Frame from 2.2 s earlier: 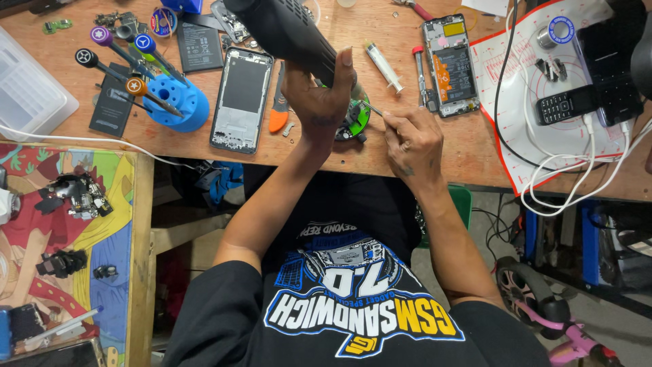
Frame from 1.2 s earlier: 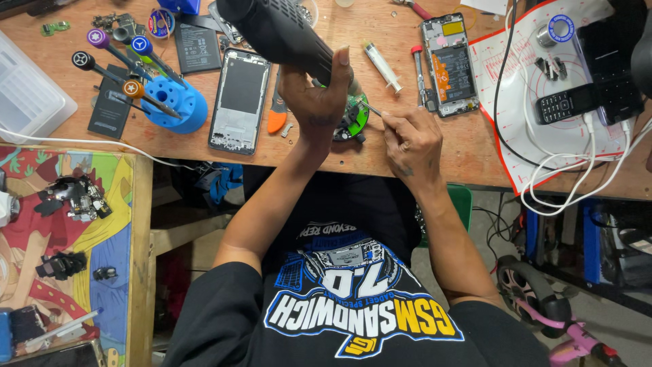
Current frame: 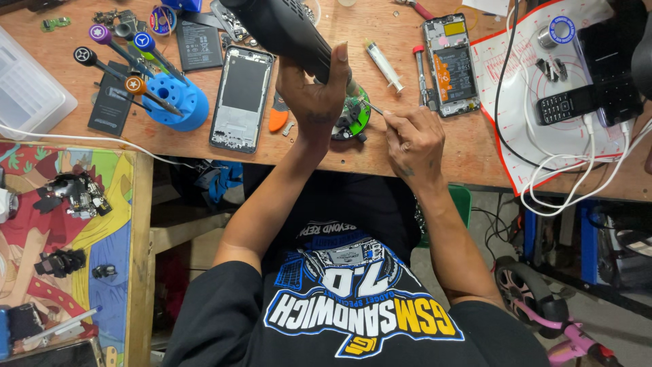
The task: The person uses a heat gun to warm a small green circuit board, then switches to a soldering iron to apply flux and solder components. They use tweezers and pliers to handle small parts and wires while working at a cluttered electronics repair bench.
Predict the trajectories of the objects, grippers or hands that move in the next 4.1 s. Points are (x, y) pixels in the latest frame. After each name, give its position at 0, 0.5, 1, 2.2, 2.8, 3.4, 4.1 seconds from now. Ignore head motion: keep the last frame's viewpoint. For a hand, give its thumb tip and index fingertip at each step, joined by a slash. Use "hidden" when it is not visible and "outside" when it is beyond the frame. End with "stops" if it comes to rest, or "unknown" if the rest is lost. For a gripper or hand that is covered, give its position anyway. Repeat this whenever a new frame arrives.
left hand: (344, 47)/(326, 50) (342, 48)/(324, 50) (332, 51)/(312, 44) (335, 50)/(316, 48) stops

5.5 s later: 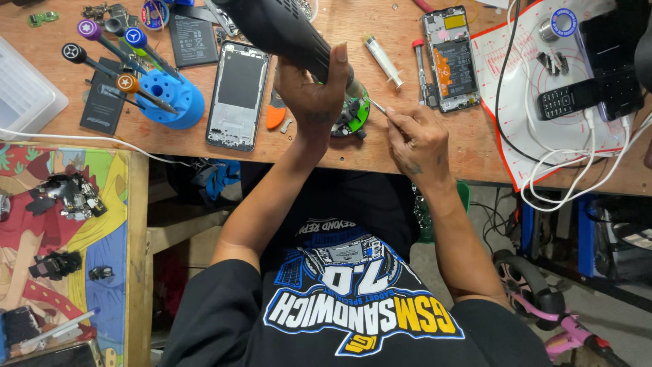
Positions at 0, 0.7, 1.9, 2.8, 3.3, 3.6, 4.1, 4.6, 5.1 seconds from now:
black heat gun: (289, 34) (290, 34) (288, 35) (296, 36) (303, 34) stops

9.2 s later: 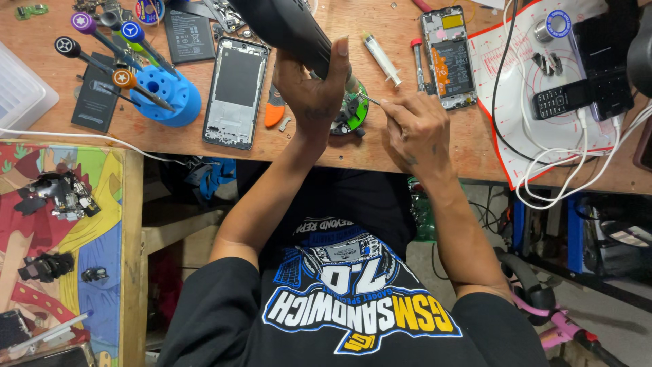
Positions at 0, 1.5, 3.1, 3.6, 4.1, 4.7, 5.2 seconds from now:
black heat gun: (293, 31) (267, 32) hidden hidden hidden hidden hidden
metal tweezers: (383, 105) (418, 124) (384, 145) stops
left hand: (345, 45)/(326, 49) (316, 40)/(297, 27) outside (101, 127)/(92, 109) (90, 123)/(86, 107) (131, 163)/(130, 141) (268, 166)/(260, 159)
right hand: (388, 114)/(383, 102) (414, 131)/(419, 115) unknown

